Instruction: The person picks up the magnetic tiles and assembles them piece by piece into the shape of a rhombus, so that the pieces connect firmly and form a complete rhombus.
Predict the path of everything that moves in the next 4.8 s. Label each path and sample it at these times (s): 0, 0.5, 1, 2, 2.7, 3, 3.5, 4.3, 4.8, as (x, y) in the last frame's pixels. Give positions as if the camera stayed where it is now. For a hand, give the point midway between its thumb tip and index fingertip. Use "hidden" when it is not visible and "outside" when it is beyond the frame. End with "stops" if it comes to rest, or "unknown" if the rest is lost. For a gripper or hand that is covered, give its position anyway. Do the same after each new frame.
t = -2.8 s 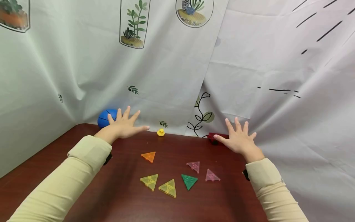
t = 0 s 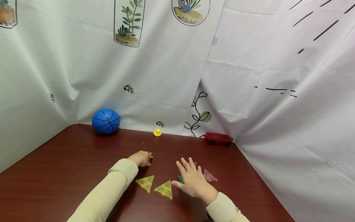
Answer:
orange triangular magnetic tile: (150, 157) (151, 157) (150, 157) (143, 153) (139, 160) (138, 165) (135, 172) (138, 186) (146, 185)
left hand: (147, 164) (146, 164) (147, 163) (139, 153) (135, 159) (134, 163) (130, 171) (134, 182) (138, 188)
right hand: (171, 174) (153, 190) (144, 199) stops

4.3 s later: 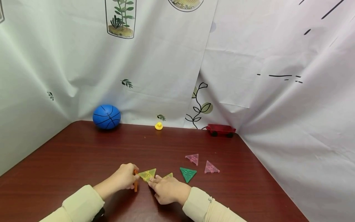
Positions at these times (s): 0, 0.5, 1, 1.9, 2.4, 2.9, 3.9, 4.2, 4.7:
orange triangular magnetic tile: (136, 181) (144, 180) (145, 179) stops
yellow triangular magnetic tile: (169, 176) (169, 176) (169, 176) (164, 181) (165, 181) (166, 176) (154, 164) (152, 162) (149, 164)
left hand: (136, 176) (139, 181) (141, 181) (139, 176) stops
right hand: (147, 194) (147, 192) (148, 190) (164, 183) (165, 184) (167, 174) (152, 161) (150, 159) (146, 161)

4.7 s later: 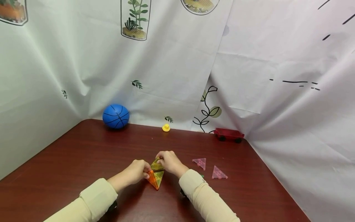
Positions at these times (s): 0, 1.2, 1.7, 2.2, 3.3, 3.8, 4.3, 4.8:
orange triangular magnetic tile: (153, 179) (154, 177) (154, 175) (155, 175) (153, 171) stops
left hand: (146, 179) (147, 174) (147, 174) (147, 174) (151, 171) (164, 171) (176, 172) (179, 175)
right hand: (153, 162) (152, 166) (155, 167) (163, 165) (201, 166) (212, 171) (215, 175) (213, 175)

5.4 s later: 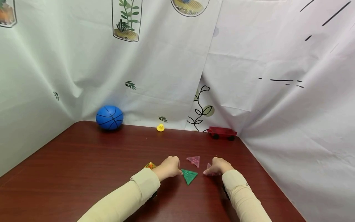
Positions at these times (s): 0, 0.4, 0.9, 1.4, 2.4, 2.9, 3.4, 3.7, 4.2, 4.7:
pink triangular magnetic tile: (210, 169) (209, 169) (207, 168) (204, 168) (196, 177) stops
left hand: (178, 175) (180, 175) (183, 178) (184, 178) (183, 178) (184, 179) (183, 179) (183, 180) (190, 185) (189, 184)
right hand: (207, 173) (206, 173) (205, 173) (204, 169) (197, 179) (194, 178) (196, 175) (198, 175) (200, 172) (200, 167)

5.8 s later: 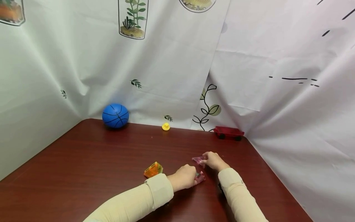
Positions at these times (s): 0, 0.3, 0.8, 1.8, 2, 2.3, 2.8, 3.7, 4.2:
pink triangular magnetic tile: (199, 160) (199, 160) (199, 161) (204, 165) (203, 166) (202, 168) stops
right hand: (200, 161) (199, 162) (200, 165) (205, 164) (204, 166) (202, 167) (200, 169) (201, 172) (203, 173)

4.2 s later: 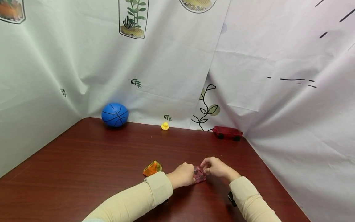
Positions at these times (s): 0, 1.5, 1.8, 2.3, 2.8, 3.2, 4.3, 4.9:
left hand: (190, 182) (178, 167) (168, 159) (150, 157) (147, 170) (148, 170) (152, 170) unknown
right hand: (201, 172) (202, 175) (201, 175) (201, 174) (199, 174) (197, 175) stops

